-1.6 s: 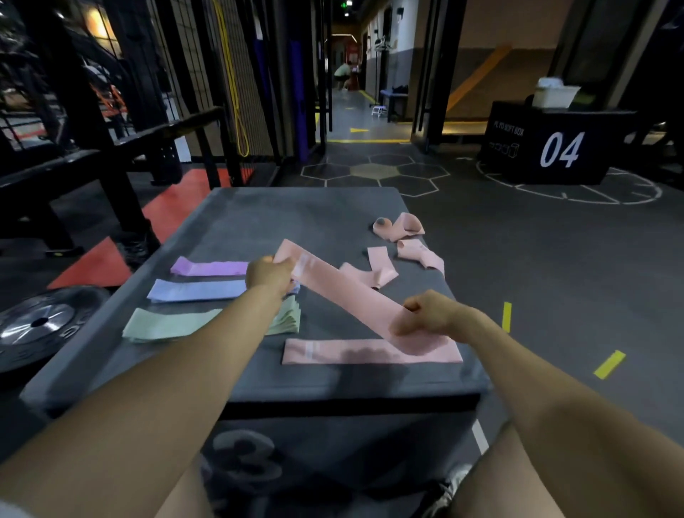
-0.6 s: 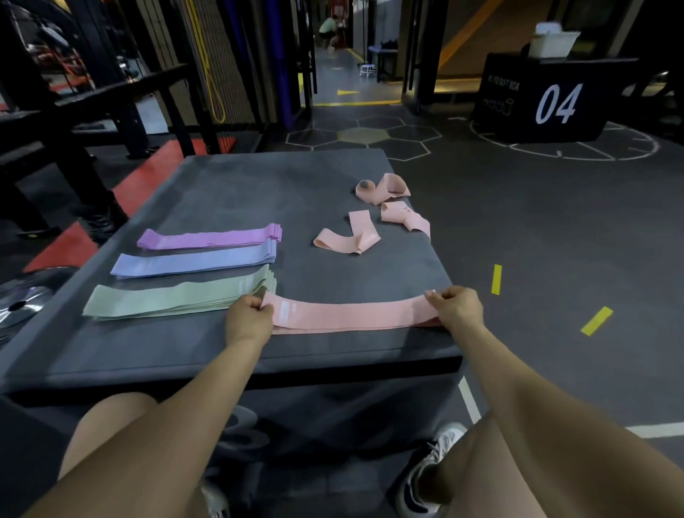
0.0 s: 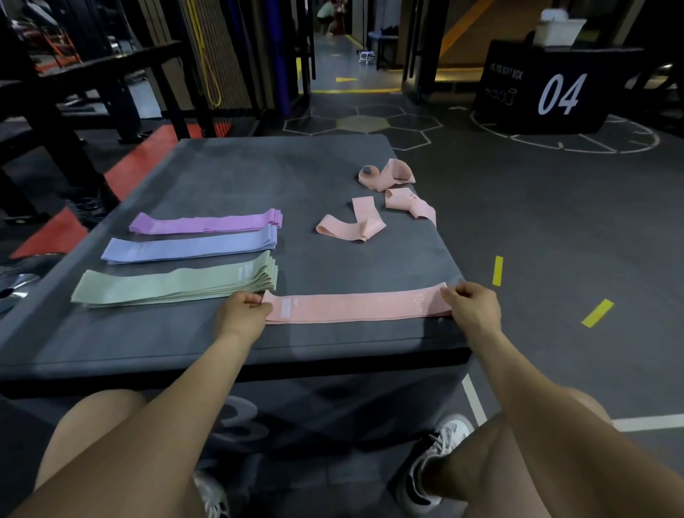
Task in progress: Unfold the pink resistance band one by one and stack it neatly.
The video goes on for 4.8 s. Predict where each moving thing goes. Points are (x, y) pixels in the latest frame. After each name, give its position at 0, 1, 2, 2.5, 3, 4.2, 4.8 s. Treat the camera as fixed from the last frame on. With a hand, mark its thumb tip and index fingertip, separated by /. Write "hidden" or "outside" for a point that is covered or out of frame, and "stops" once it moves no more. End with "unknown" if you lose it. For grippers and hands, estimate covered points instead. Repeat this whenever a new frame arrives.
left hand: (268, 305)/(263, 302) (267, 307)/(260, 312) (265, 305)/(259, 304) (262, 307)/(260, 297) (339, 316)/(342, 292) (327, 290)/(329, 271) (338, 226)/(333, 213)
right hand: (445, 288)/(447, 301) (451, 293)/(456, 299) (461, 295)/(461, 298) (462, 298)/(456, 287) (460, 303)/(444, 301) (451, 283)/(434, 274) (373, 221)/(377, 211)

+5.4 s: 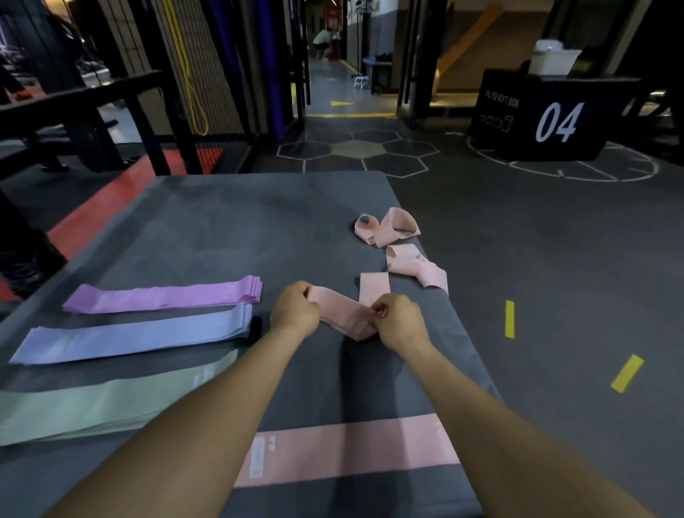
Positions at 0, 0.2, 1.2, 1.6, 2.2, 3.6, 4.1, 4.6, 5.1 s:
pink resistance band: (356, 315) (352, 312) (395, 351) (396, 355) (383, 348) (357, 348) (358, 378) (395, 333) (410, 313)
left hand: (309, 304)/(312, 292) (308, 300)/(312, 294) (377, 291)/(372, 288) (357, 296)/(352, 297) (321, 302)/(308, 318) (242, 335)/(226, 337) (315, 297)/(314, 286) (356, 263)/(376, 249) (399, 307)/(396, 305)
right hand: (377, 314)/(371, 310) (376, 309)/(374, 310) (384, 303)/(379, 289) (396, 294)/(392, 301) (411, 305)/(411, 311) (471, 337)/(462, 334) (405, 338)/(395, 305) (408, 264)/(405, 282) (432, 245)/(416, 246)

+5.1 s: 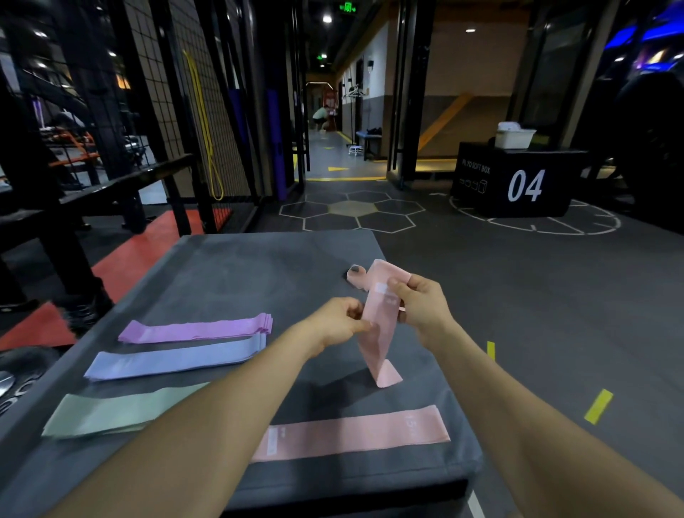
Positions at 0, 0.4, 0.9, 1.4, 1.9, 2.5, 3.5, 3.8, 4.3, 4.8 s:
pink resistance band: (378, 326) (373, 334) (358, 314) (334, 329) (348, 391) (342, 421) (346, 429) (346, 431) (345, 429) (350, 435)
left hand: (373, 324)/(370, 323) (370, 314)/(370, 318) (340, 264)/(341, 255) (273, 301)/(261, 284) (251, 384)/(251, 371) (240, 420)/(241, 417) (245, 441)/(244, 439) (243, 444)/(240, 441) (287, 436)/(296, 418) (282, 424)/(293, 413)
right hand: (394, 283)/(382, 283) (396, 289)/(387, 289) (359, 336)/(364, 331) (396, 356)/(395, 360) (432, 393)/(433, 395) (437, 405)/(432, 398) (448, 414)/(439, 408) (451, 414)/(445, 411) (435, 418)/(421, 407) (435, 406)/(420, 398)

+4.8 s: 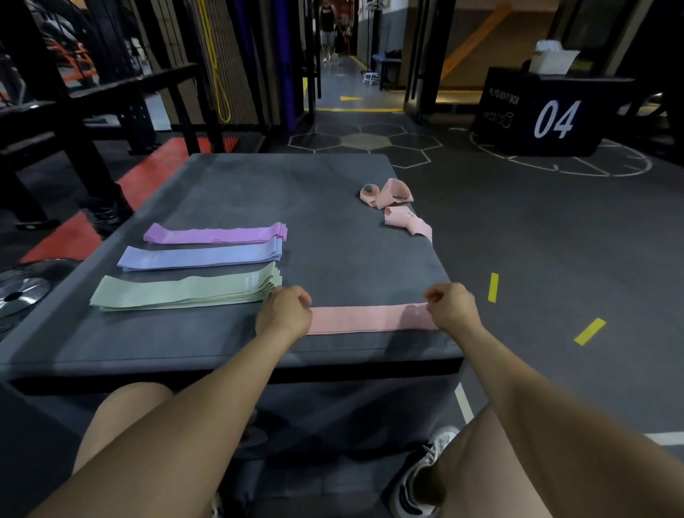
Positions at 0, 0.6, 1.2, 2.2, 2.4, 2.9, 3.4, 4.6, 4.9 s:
pink resistance band: (408, 221) (406, 221) (397, 230) (343, 245) (335, 247) (347, 249) (347, 254) (350, 248) (348, 234)
left hand: (299, 308)/(309, 301) (360, 236)/(360, 227) (367, 233)/(367, 225) (317, 201)/(335, 191) (321, 194)/(339, 189) (335, 188)/(339, 194) (343, 182)/(347, 184) (355, 173)/(357, 176) (352, 162)/(357, 163)
right hand: (440, 300)/(426, 295) (423, 236)/(418, 228) (416, 227)/(408, 227) (394, 218)/(378, 215) (387, 219)/(373, 216) (373, 205)/(363, 202) (364, 202)/(358, 194) (371, 184)/(364, 181) (361, 183)/(364, 171)

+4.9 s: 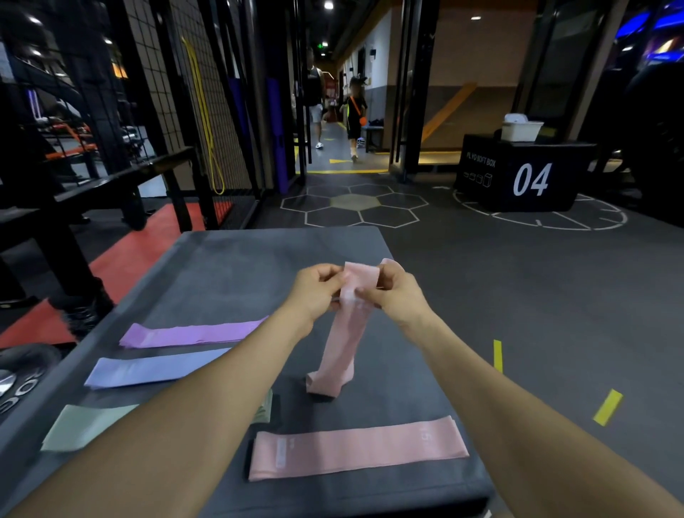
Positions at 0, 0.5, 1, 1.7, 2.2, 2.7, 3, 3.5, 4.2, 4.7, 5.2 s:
pink resistance band: (344, 333) (346, 320) (356, 335) (350, 344) (327, 370) (350, 348) (350, 340) (365, 360) (338, 415) (347, 407) (357, 425)
left hand: (346, 272)/(352, 275) (317, 267)/(323, 271) (348, 350)/(344, 353) (300, 353)/(299, 350) (301, 346)/(297, 344) (313, 308)/(318, 312) (352, 309)/(368, 321) (351, 358)/(350, 362) (314, 439)/(309, 440) (273, 415)/(266, 410) (266, 416)/(263, 413)
right hand: (357, 292)/(360, 281) (347, 298)/(343, 298) (384, 302)/(383, 293) (386, 334)/(393, 320) (362, 367)/(361, 361) (357, 332)/(343, 329) (372, 319)/(361, 318) (424, 344)/(411, 341) (403, 394)/(406, 384) (427, 403)/(436, 398) (436, 405)/(449, 410)

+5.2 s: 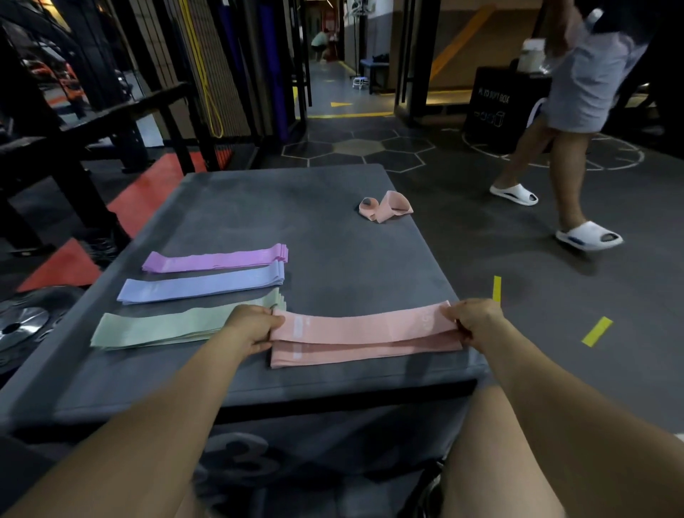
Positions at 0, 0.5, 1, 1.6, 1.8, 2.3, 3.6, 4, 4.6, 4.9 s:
pink resistance band: (363, 327) (364, 340) (366, 338) (364, 343) (363, 342) (363, 343) (364, 344) (347, 346) (344, 346) (335, 345)
left hand: (283, 321)/(280, 317) (286, 334)/(279, 335) (286, 341)/(273, 340) (285, 342)/(273, 341) (285, 345)/(270, 343) (283, 342)/(269, 336) (271, 335)/(276, 331) (277, 350)/(269, 349) (286, 342)/(279, 344) (274, 333)/(277, 336)
right hand: (436, 311)/(447, 314) (436, 314)/(449, 325) (455, 323)/(460, 325) (454, 322)/(453, 323) (449, 323)/(449, 325) (458, 323)/(451, 323) (398, 322)/(385, 320) (344, 340)/(338, 337) (345, 337)/(335, 333) (325, 338)/(312, 329)

